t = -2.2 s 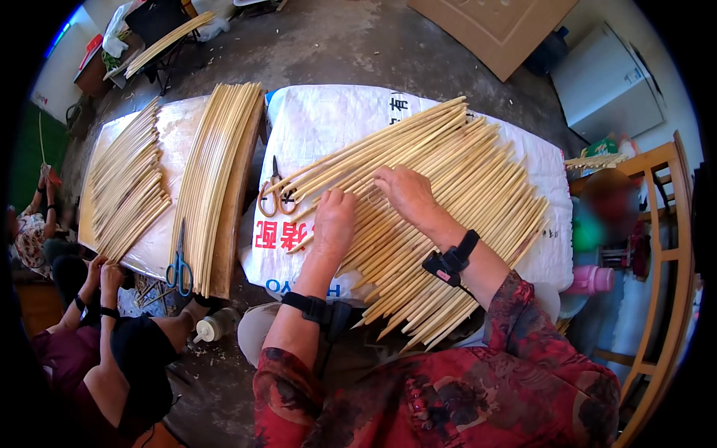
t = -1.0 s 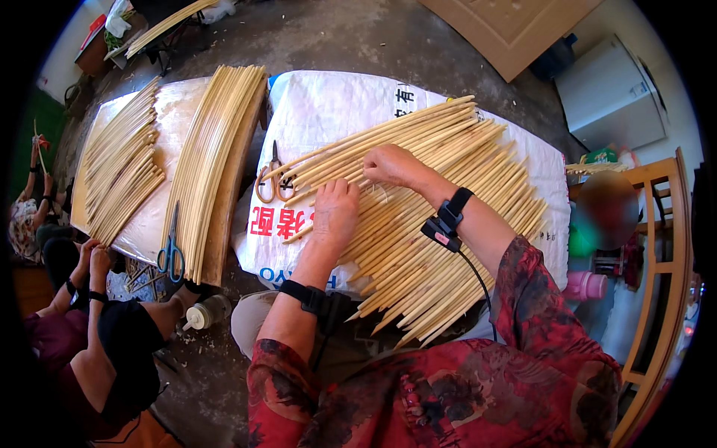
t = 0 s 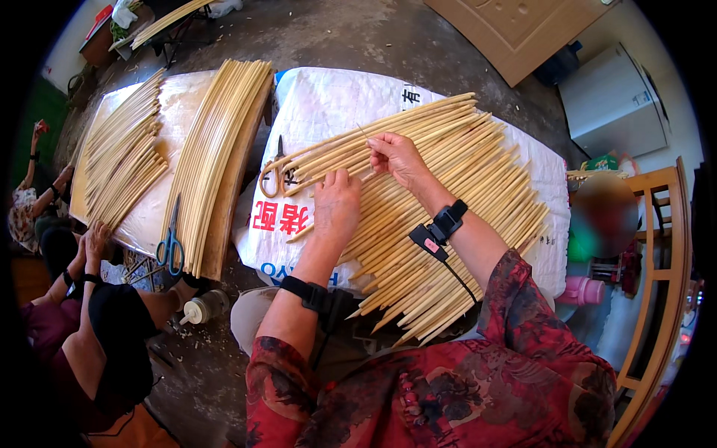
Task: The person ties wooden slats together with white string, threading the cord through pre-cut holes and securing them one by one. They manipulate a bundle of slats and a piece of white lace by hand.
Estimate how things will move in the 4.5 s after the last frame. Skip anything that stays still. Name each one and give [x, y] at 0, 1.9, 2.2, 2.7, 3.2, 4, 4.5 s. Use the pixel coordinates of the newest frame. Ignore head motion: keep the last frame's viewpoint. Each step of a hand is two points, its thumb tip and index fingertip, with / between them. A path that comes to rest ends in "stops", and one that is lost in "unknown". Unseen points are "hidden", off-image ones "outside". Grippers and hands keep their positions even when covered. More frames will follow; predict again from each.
needle with white string: [366, 140] [390, 169] [378, 178] stops
left hand: [352, 193]/[355, 187] [331, 185]/[333, 179] [334, 182]/[335, 178] [334, 183]/[335, 178] [342, 182]/[339, 183] stops
right hand: [372, 139]/[371, 148] [397, 165]/[398, 163] [382, 180]/[388, 179] [382, 181]/[387, 181] [388, 188]/[382, 178] stops

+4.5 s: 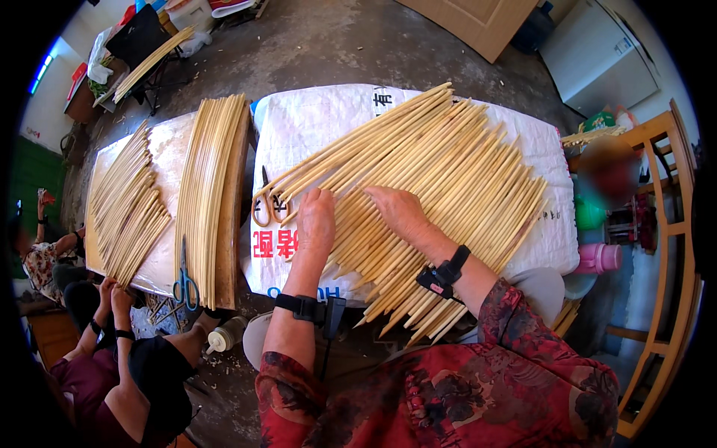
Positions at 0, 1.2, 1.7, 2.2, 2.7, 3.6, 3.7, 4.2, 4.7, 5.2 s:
bundle of wooden slats: [431, 197] [429, 196] [425, 196] [427, 195] [430, 189] [409, 203] [406, 203] [397, 202] [398, 200] [404, 201]
needle with white string: [361, 190] [361, 187] [355, 185] [361, 184] [351, 174] [342, 155] [343, 147] [331, 146] [333, 147] [345, 146]
left hand: [331, 200]/[330, 202] [331, 208]/[334, 205] [334, 207]/[335, 207] [334, 207]/[336, 205] [335, 206]/[336, 205] [336, 206]/[337, 199] [338, 206]/[340, 196] [343, 209]/[342, 202] [349, 203]/[347, 192] [347, 205]/[347, 193]
right hand: [375, 197]/[370, 191] [365, 186]/[371, 186] [358, 185]/[366, 181] [366, 184]/[368, 187] [354, 175]/[357, 176] [344, 151]/[348, 163] [344, 147]/[348, 158] [334, 147]/[336, 156] [337, 146]/[335, 150] [348, 139]/[346, 143]

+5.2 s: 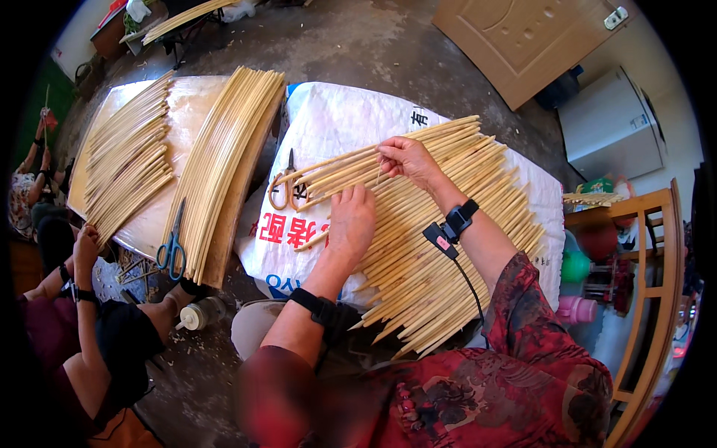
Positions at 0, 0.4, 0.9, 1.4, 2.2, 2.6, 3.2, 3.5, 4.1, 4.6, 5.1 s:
bundle of wooden slats: [420, 218] [422, 219] [422, 219] [421, 221] [444, 218] [445, 221] [447, 222] [447, 221] stops
needle with white string: [378, 152] [388, 158] [384, 149] [390, 156] [385, 195] [384, 193] [379, 192] stops
left hand: [365, 209]/[368, 198] [365, 209]/[368, 196] [365, 209]/[367, 194] [351, 198]/[353, 193] [347, 199]/[347, 196] [343, 200]/[346, 195] [344, 201]/[350, 194] [343, 203]/[350, 193] [342, 203]/[349, 194] [343, 207]/[349, 198] [344, 208]/[352, 201]
right hand: [382, 147]/[378, 150] [393, 150]/[388, 155] [390, 143]/[385, 147] [394, 162]/[390, 165] [391, 196]/[396, 195] [390, 199]/[393, 198] [392, 203]/[385, 192] [394, 204]/[385, 193] [392, 205]/[385, 193] [390, 206]/[385, 194] [386, 202]/[386, 196]

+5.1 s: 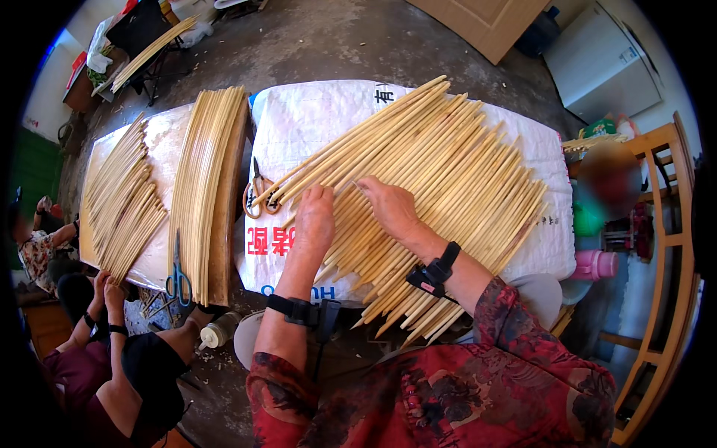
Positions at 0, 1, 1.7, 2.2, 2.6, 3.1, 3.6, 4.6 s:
bundle of wooden slats: [430, 194] [426, 195] [423, 194] [424, 193] [427, 189] [426, 178] [430, 185] [431, 179]
needle with white string: [355, 184] [362, 186] [362, 189] [355, 184] [347, 173] [339, 167] [332, 161] [335, 135]
left hand: [324, 206]/[330, 197] [331, 202]/[332, 202] [333, 202]/[336, 199] [332, 206]/[334, 202] [334, 204]/[335, 201] [333, 205]/[336, 202] [336, 207]/[339, 204] [342, 203]/[338, 185]
right hand: [365, 191]/[365, 184] [366, 186]/[367, 187] [366, 185]/[367, 187] [358, 178]/[359, 184] [349, 175]/[356, 174] [343, 168]/[349, 169] [336, 156]/[344, 162] [335, 135]/[336, 143]

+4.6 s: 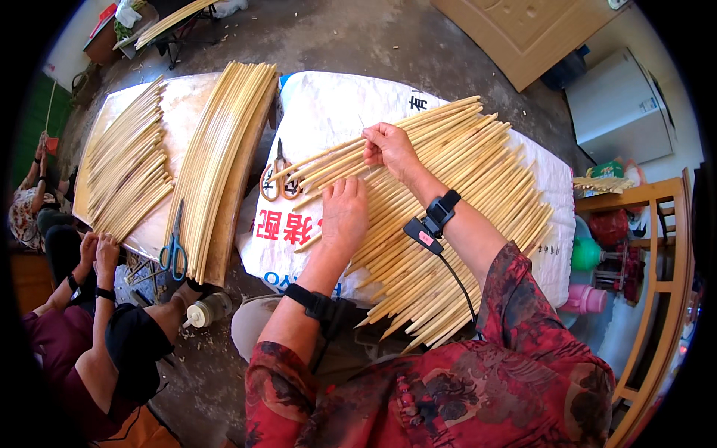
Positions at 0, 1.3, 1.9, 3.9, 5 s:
bundle of wooden slats: [448, 190] [447, 203] [440, 207] stops
needle with white string: [364, 131] [392, 163] hidden hidden hidden
tangled white lace: hidden hidden hidden [255, 301] outside
left hand: [360, 200]/[359, 182] [331, 266]/[334, 245] [304, 322]/[295, 310] [268, 311]/[266, 306] outside
right hand: [364, 131]/[364, 139] [387, 166]/[388, 166] [491, 311]/[487, 301] [548, 299]/[550, 291] outside/[355, 443]

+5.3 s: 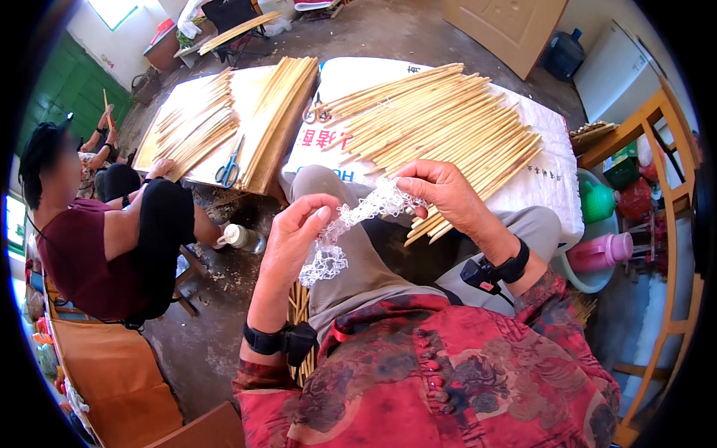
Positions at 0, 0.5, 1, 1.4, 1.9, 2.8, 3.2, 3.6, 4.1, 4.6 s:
tangled white lace: [350, 221] [371, 227] [341, 231] [337, 230] [335, 231] [342, 230] [337, 231] [336, 231] [330, 231] [333, 237]
left hand: [326, 212]/[333, 203] [363, 217]/[365, 209] [326, 208]/[335, 202] [325, 209]/[335, 198] [322, 209]/[334, 198] [339, 221]/[335, 197] [333, 218]/[333, 197] [328, 219]/[329, 201] [324, 220]/[327, 200] [336, 223]/[334, 206]
right hand: [399, 182]/[393, 187] [394, 191]/[383, 197] [375, 215]/[372, 215] [358, 218]/[355, 210] [354, 215]/[350, 209] [358, 220]/[357, 212] [373, 187]/[372, 188] [358, 218]/[353, 209] [363, 205]/[357, 196] [343, 205]/[343, 202]

